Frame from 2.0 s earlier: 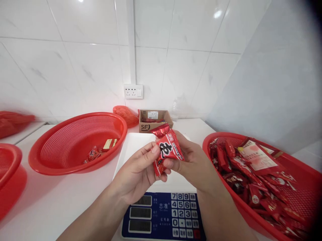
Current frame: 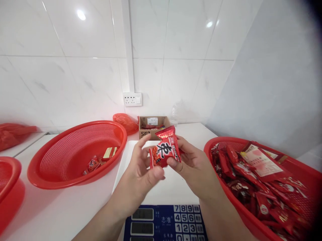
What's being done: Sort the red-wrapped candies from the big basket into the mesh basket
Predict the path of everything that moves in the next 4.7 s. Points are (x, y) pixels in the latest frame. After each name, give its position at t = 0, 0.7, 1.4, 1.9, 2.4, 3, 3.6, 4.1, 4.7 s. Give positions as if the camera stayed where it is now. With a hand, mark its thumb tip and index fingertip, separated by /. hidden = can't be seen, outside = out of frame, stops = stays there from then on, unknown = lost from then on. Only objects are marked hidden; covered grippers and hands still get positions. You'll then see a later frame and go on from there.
red candy packet with black character: (164, 152) (165, 161) (147, 157) (156, 170) (155, 176) (160, 178) (161, 164) (166, 161) (166, 164)
shiny red candy packet with gold print: (167, 133) (168, 138) (165, 145) (168, 146) (169, 148) (165, 149) (168, 140) (170, 138) (166, 141)
left hand: (163, 160)/(157, 139) (173, 171)/(164, 145) (158, 156)/(154, 151) (174, 183)/(164, 161) (171, 187)/(162, 160) (174, 186)/(167, 164) (155, 166)/(154, 136) (165, 171)/(158, 142) (167, 174)/(157, 151)
right hand: (164, 157)/(161, 150) (160, 167)/(156, 150) (151, 174)/(149, 146) (158, 171)/(151, 154) (160, 173)/(154, 158) (161, 174)/(153, 161) (154, 170)/(153, 146) (162, 167)/(158, 150) (160, 178)/(157, 157)

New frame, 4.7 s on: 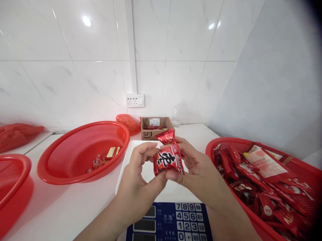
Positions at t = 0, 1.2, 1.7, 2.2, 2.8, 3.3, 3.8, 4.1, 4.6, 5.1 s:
red candy packet with black character: (168, 159) (166, 161) (164, 159) (157, 157) (159, 158) (161, 165) (161, 171) (163, 167) (152, 155) (165, 155)
shiny red candy packet with gold print: (167, 137) (170, 140) (166, 138) (178, 131) (169, 138) (167, 142) (166, 150) (168, 147) (170, 135) (172, 134)
left hand: (169, 169)/(159, 147) (169, 166)/(164, 151) (168, 168)/(163, 154) (148, 162)/(161, 148) (168, 169)/(155, 136) (175, 176)/(165, 156) (178, 183)/(166, 168) (171, 180)/(164, 146) (159, 164)/(143, 142) (170, 171)/(160, 146)
right hand: (162, 170)/(158, 152) (166, 164)/(164, 157) (164, 163)/(162, 155) (159, 162)/(160, 133) (163, 163)/(159, 149) (156, 171)/(155, 156) (163, 173)/(156, 171) (163, 170)/(154, 165) (156, 182)/(158, 138) (170, 159)/(166, 152)

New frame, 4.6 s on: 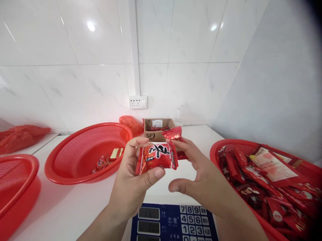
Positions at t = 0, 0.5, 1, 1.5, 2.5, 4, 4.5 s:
red candy packet with black character: (157, 157) (170, 157) (172, 158) (179, 165) (176, 166) (182, 176) (183, 168)
shiny red candy packet with gold print: (175, 137) (176, 136) (175, 137) (174, 142) (170, 144) (177, 148) (178, 140)
left hand: (165, 166)/(148, 143) (176, 173)/(165, 148) (175, 168)/(171, 155) (176, 173)/(175, 162) (174, 173)/(178, 167) (173, 176)/(181, 165) (174, 176)/(172, 156)
right hand: (161, 183)/(162, 140) (175, 161)/(170, 154) (178, 165)/(170, 149) (176, 180)/(170, 162) (171, 186)/(166, 164) (170, 195)/(170, 166) (184, 194)/(174, 154)

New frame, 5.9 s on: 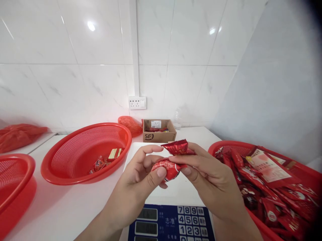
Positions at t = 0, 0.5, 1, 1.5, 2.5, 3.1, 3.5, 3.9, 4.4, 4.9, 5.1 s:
red candy packet with black character: (166, 170) (168, 186) (168, 186) (172, 186) (179, 174) (184, 178) (184, 177) (189, 168) (186, 169) (177, 167) (170, 157)
shiny red candy packet with gold print: (177, 148) (174, 155) (174, 154) (177, 152) (171, 148) (171, 149) (168, 148) (167, 143) (171, 143) (164, 141) (174, 135)
left hand: (166, 164)/(165, 150) (175, 175)/(172, 156) (174, 171)/(170, 156) (176, 175)/(175, 157) (173, 183)/(158, 143) (168, 186)/(160, 146) (170, 187)/(159, 147) (174, 188)/(162, 146) (166, 184)/(168, 154) (171, 171)/(167, 147) (166, 162)/(164, 146)
right hand: (177, 165)/(168, 160) (174, 170)/(161, 165) (172, 170)/(162, 167) (176, 166)/(169, 166) (166, 184)/(167, 166) (169, 194)/(166, 169) (169, 198)/(167, 167) (179, 192)/(171, 160) (182, 179)/(170, 159) (175, 198)/(157, 151) (175, 171)/(165, 138)

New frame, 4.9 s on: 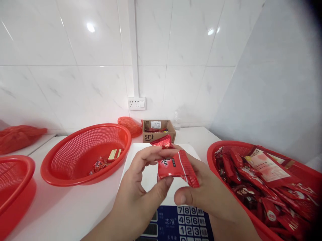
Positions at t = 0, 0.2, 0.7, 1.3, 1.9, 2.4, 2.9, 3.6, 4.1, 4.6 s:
red candy packet with black character: (176, 168) (169, 158) (164, 171) (153, 163) (159, 164) hidden hidden hidden hidden hidden
shiny red candy packet with gold print: (163, 143) (173, 136) (172, 142) (184, 144) (181, 148) (160, 163) (163, 163) (159, 162) (162, 161) (169, 169)
left hand: (170, 172)/(166, 148) (165, 162)/(163, 147) (168, 165)/(170, 172) (150, 151)/(157, 157) (163, 161)/(168, 151) (166, 167)/(167, 153) (170, 168)/(166, 162) (165, 164)/(166, 158) (166, 166)/(169, 153) (168, 175)/(176, 147)
right hand: (174, 199)/(156, 152) (174, 172)/(164, 139) (171, 171)/(162, 143) (188, 152)/(185, 137) (181, 150)/(178, 138) (152, 179)/(148, 152) (155, 172)/(154, 169) (158, 175)/(154, 155) (161, 170)/(157, 159) (161, 174)/(160, 157)

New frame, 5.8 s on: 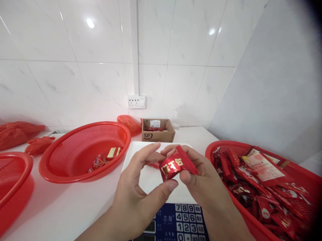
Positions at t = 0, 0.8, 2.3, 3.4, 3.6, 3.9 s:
shiny red candy packet with gold print: (176, 165) (166, 176) (177, 172) (172, 173) (172, 171) (170, 170)
left hand: (172, 179)/(161, 146) (163, 181)/(177, 151) (171, 183)/(155, 134) (169, 182)/(156, 138) (169, 180)/(154, 138) (162, 178)/(150, 136)
right hand: (179, 174)/(166, 156) (179, 172)/(167, 165) (172, 184)/(171, 158) (172, 193)/(162, 163) (173, 185)/(164, 161) (173, 188)/(172, 139)

